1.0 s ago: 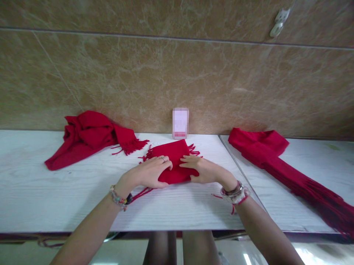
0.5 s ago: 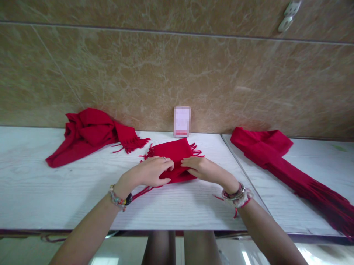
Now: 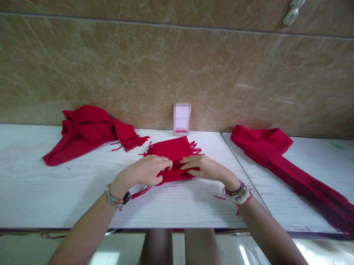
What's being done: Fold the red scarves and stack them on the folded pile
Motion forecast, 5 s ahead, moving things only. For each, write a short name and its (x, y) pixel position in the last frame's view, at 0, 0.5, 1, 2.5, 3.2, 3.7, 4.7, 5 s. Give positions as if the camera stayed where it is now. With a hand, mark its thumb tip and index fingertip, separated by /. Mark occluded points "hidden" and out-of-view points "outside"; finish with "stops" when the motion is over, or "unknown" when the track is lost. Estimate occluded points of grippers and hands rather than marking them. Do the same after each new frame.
red fringed scarf: (173, 158) (172, 159) (173, 159) (171, 168) (154, 166) (163, 166) (159, 165) (154, 157)
left hand: (161, 175)/(166, 175) (152, 183)/(160, 186) (165, 172)/(167, 171) (179, 151)/(185, 156) (152, 153)/(156, 159) (151, 157)/(157, 164) (136, 133)/(139, 139) (101, 139)/(109, 145)
right hand: (187, 171)/(179, 173) (187, 175)/(182, 179) (189, 176)/(187, 180) (193, 155)/(190, 147) (194, 156)/(191, 147) (219, 160)/(215, 152) (194, 164)/(194, 153) (200, 164)/(199, 154)

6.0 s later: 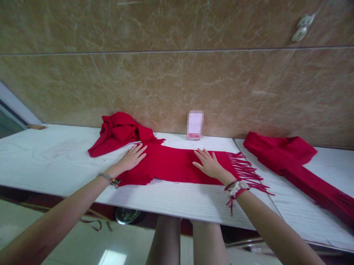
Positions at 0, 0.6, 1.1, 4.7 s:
red fringed scarf: (170, 163) (174, 163) (169, 164) (151, 167)
right hand: (194, 163)/(194, 152) (218, 166)/(217, 157) (179, 164)/(183, 154) (178, 165)/(181, 154)

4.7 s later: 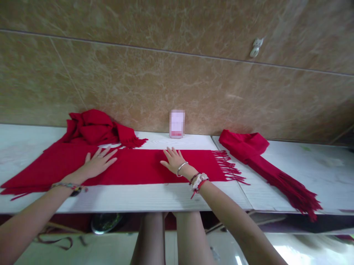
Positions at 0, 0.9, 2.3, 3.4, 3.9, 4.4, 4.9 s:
red fringed scarf: (133, 167) (135, 170) (137, 168) (133, 174) (133, 175) (131, 176) (123, 176)
right hand: (161, 162)/(164, 152) (160, 165)/(164, 154) (191, 153)/(188, 152) (214, 175)/(210, 178) (217, 177)/(212, 178) (216, 179)/(212, 180) (172, 178)/(173, 165)

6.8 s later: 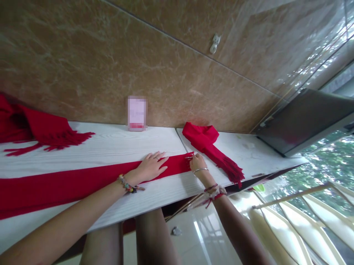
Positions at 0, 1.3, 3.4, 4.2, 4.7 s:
right hand: (191, 162)/(187, 165) (197, 158)/(192, 159) unknown

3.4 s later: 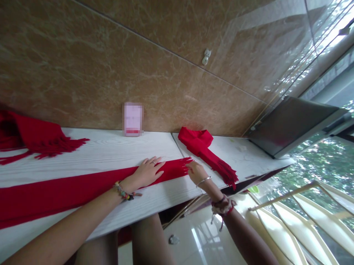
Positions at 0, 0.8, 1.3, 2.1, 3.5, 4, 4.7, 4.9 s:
red fringed scarf: (64, 193) (64, 193) (63, 193) (63, 193) (20, 202) (19, 206) (12, 208) (8, 209)
left hand: (162, 172)/(164, 164) (161, 171)/(164, 164) (161, 171)/(164, 163) (160, 173)/(162, 164) (76, 202)/(91, 180) outside outside outside

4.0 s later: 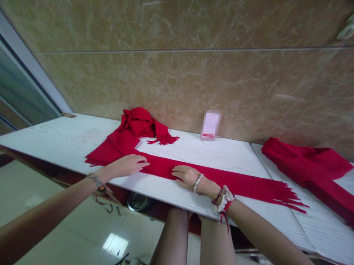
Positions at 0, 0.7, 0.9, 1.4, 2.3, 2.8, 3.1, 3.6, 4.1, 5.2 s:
left hand: (141, 167)/(149, 167) (128, 164)/(140, 168) (129, 165)/(139, 168) (144, 166)/(152, 167) (171, 171)/(173, 160) (170, 169)/(172, 159) (197, 171)/(197, 159) (178, 169)/(183, 160) (199, 169)/(202, 166) (209, 170)/(210, 169)
right hand: (175, 179)/(170, 176) (183, 176)/(170, 173) (181, 176)/(169, 175) (179, 181)/(167, 179) (186, 178)/(186, 164) (269, 187)/(261, 179) (224, 176)/(224, 164) (251, 186)/(247, 175) (215, 187)/(211, 183) (210, 181)/(208, 182)

